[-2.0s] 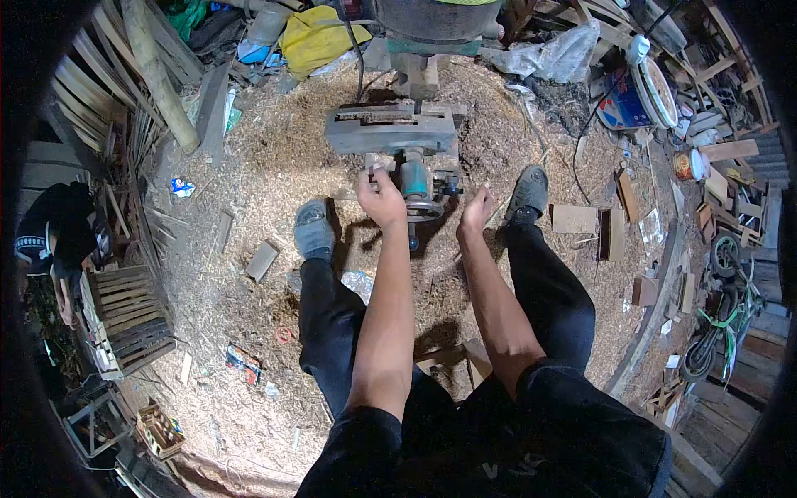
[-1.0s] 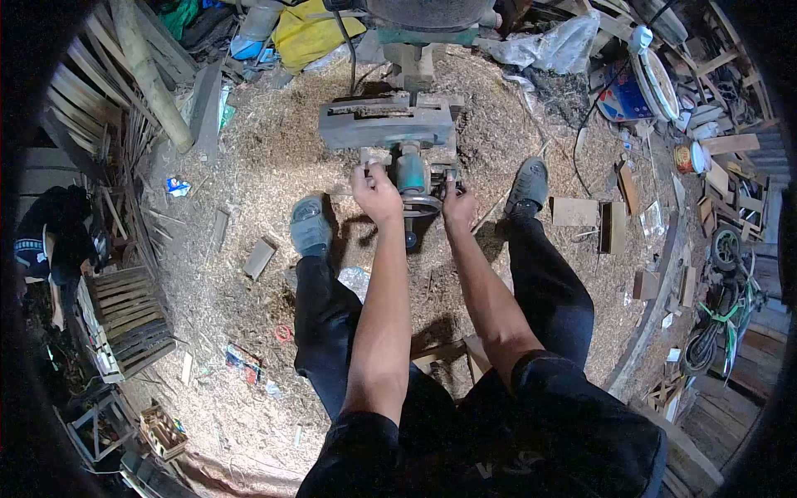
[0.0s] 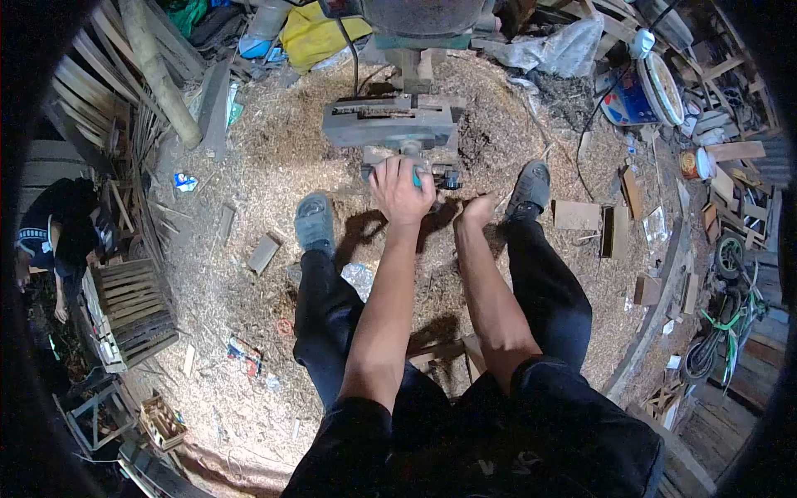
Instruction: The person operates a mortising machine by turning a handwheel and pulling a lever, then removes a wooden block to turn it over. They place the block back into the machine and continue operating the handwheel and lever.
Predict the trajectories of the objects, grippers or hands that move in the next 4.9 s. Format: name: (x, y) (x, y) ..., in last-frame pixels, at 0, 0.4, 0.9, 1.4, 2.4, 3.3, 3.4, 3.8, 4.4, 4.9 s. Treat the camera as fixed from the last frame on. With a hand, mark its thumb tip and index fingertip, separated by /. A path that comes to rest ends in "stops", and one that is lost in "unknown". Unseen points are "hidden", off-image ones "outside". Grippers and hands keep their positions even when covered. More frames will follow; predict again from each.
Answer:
left hand: (422, 172)/(416, 164) (421, 170)/(414, 164) (419, 170)/(416, 165) (372, 171)/(374, 169) (378, 167)/(377, 167) (351, 80)/(317, 4) (345, 73)/outside unknown
right hand: (500, 191)/(477, 191) (493, 182)/(476, 184) (485, 191)/(473, 197) (476, 188)/(454, 191) (487, 185)/(469, 184) (522, 30)/(519, 25) (534, 3)/(530, 0) unknown

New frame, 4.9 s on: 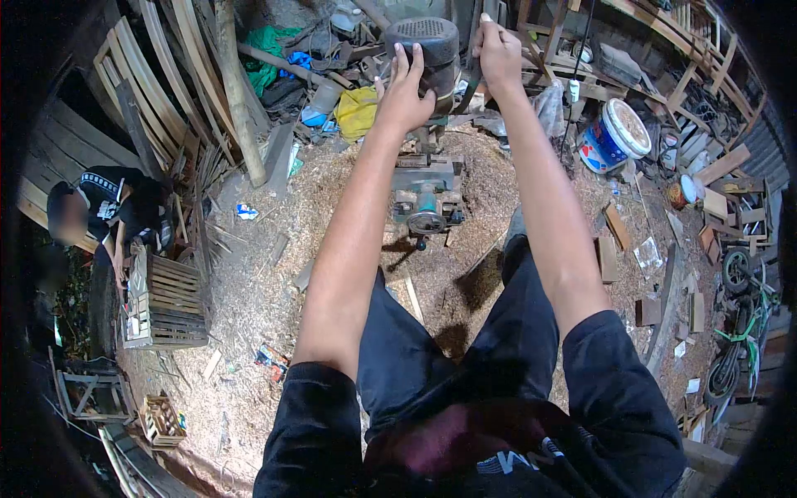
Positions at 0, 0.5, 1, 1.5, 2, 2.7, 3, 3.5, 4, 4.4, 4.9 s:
long green feed lever with black grip: (476, 65) (481, 109) (480, 122) (462, 65) (462, 65) (462, 65) (462, 65) (468, 35) (468, 48) (477, 58) (482, 99)
left hand: (432, 92)/(416, 44) (443, 96)/(417, 48) (441, 95)/(417, 43) (435, 96)/(411, 59) (424, 242)/(403, 224) (413, 241)/(406, 233) (404, 219)/(396, 218) (432, 47)/(409, 20) (430, 55)/(409, 28) (433, 83)/(407, 43) (423, 139)/(400, 109)
right hand: (480, 19)/(472, 39) (495, 86)/(483, 109) (493, 94)/(482, 113) (485, 84)/(482, 88) (437, 203)/(445, 200) (434, 211)/(442, 206) (450, 182)/(456, 182) (469, 10)/(476, 22) outside (491, 6)/(472, 17) (495, 73)/(480, 92)

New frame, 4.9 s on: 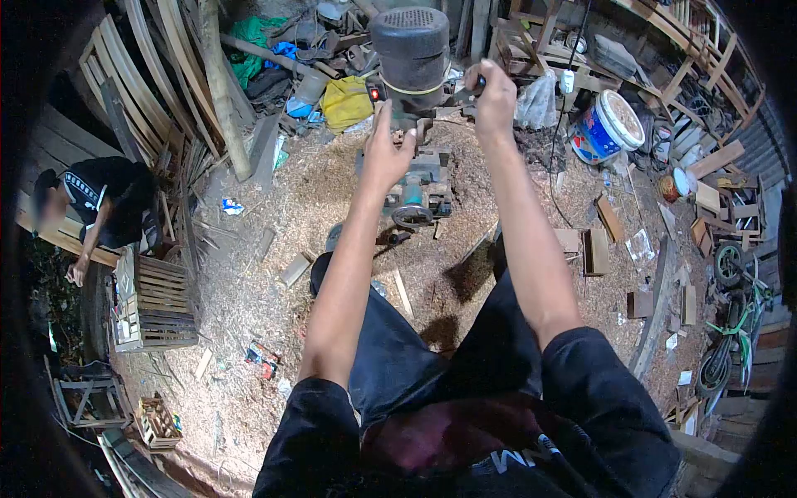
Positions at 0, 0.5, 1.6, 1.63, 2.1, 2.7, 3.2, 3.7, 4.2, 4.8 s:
long green feed lever with black grip: (473, 90) (473, 116) (456, 50) (456, 50) (456, 50) (460, 27) (462, 45) (465, 50) (469, 117) (461, 46)
left hand: (410, 132)/(386, 100) (404, 156)/(385, 131) (391, 246)/(397, 236) (389, 247)/(395, 235) (391, 236)/(388, 234) (409, 36)/(374, 10) (408, 49)/(377, 21) (429, 96)/(403, 43) (433, 104)/(407, 52) (402, 142)/(392, 125)
right hand: (489, 62)/(471, 82) (488, 91)/(472, 106) (417, 222)/(423, 215) (418, 222)/(424, 216) (426, 214)/(431, 209) (465, 10)/(466, 21) outside outside/(460, 16) (486, 101)/(472, 113) (479, 70)/(484, 64)

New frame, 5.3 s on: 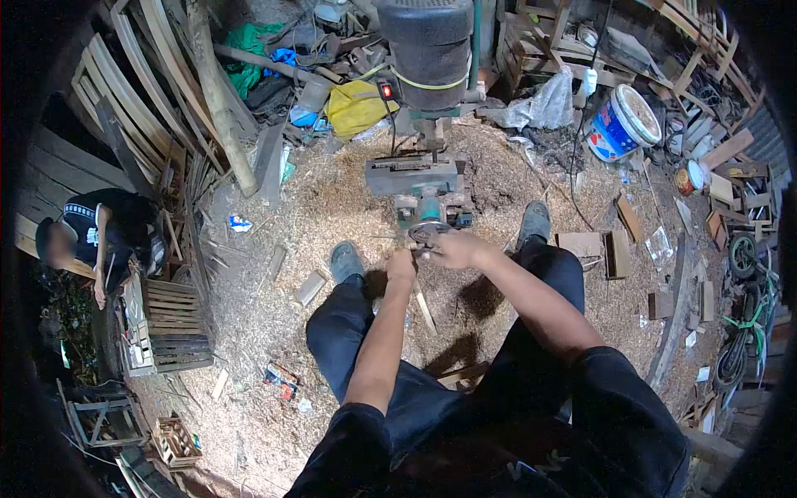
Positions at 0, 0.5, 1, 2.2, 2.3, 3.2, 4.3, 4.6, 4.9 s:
long green feed lever with black grip: (476, 42) (476, 42) (476, 42) hidden hidden (498, 86) (477, 45) stops

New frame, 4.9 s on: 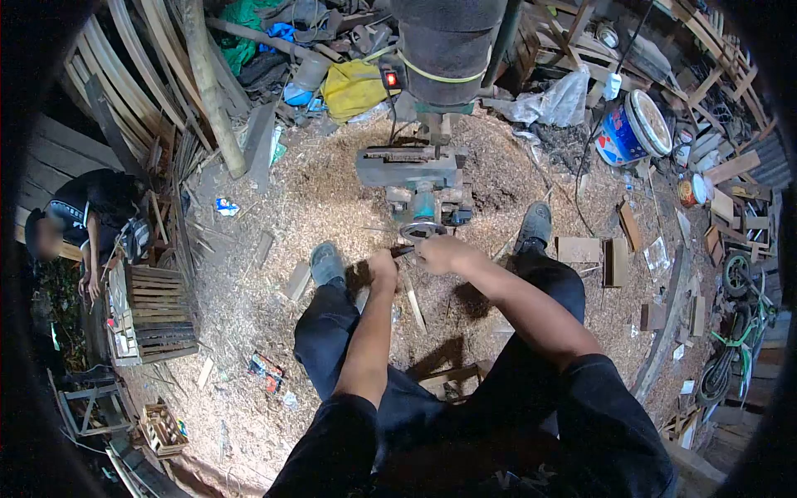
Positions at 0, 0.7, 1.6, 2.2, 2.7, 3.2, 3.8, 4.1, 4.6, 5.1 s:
long green feed lever with black grip: (502, 40) (502, 40) (515, 43) (505, 122) (499, 40) (499, 40) (499, 40) (499, 40) (493, 13) (509, 22)
left hand: (389, 255)/(388, 260) (387, 225)/(383, 222) (427, 189)/(422, 168) (428, 206)/(426, 192) (401, 238)/(399, 227) (402, 272)/(378, 251) (405, 281)/(386, 257) (387, 239)/(378, 235) (469, 13)/outside (475, 16)/outside
right hand: (418, 261)/(426, 256) (494, 111)/(494, 121) outside/(552, 2) (584, 135)/(553, 150) (551, 143)/(535, 120) (421, 244)/(423, 235) (429, 247)/(431, 240) (463, 201)/(470, 202) outside/(509, 3) outside

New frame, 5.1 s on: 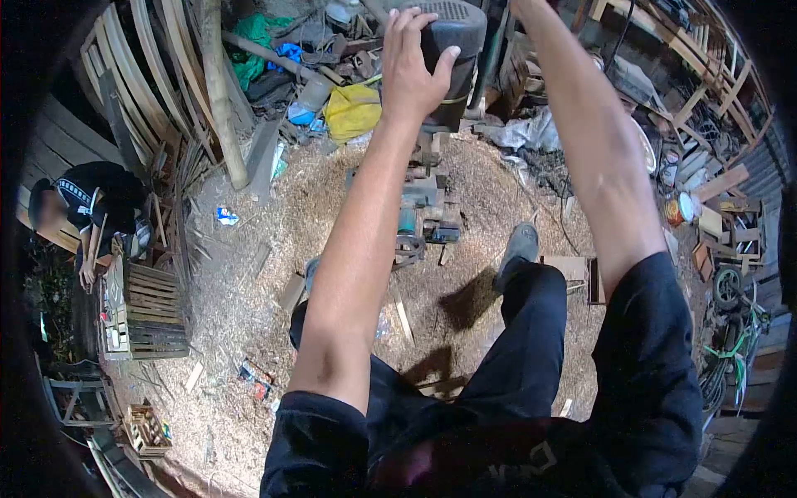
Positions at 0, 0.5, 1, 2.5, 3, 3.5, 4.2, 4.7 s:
long green feed lever with black grip: (496, 52) (497, 60) (500, 78) (487, 72) stops
short table lever with black knob: hidden (383, 280) (383, 280) (383, 280) (375, 273) (383, 272) (417, 265) (422, 268)
left hand: (457, 50)/(433, 16) (451, 88)/(430, 30) (442, 115)/(430, 44) (401, 178)/(377, 137) (369, 266)/(364, 267) (379, 271)/(377, 278) (418, 275)/(412, 264) (428, 269)/(420, 262)
right hand: outside outside/(504, 8) (518, 9)/(512, 33) (528, 109)/(522, 94) (404, 267)/(408, 261) (410, 254)/(413, 249) (453, 255)/(455, 248) (486, 156)/(492, 157)

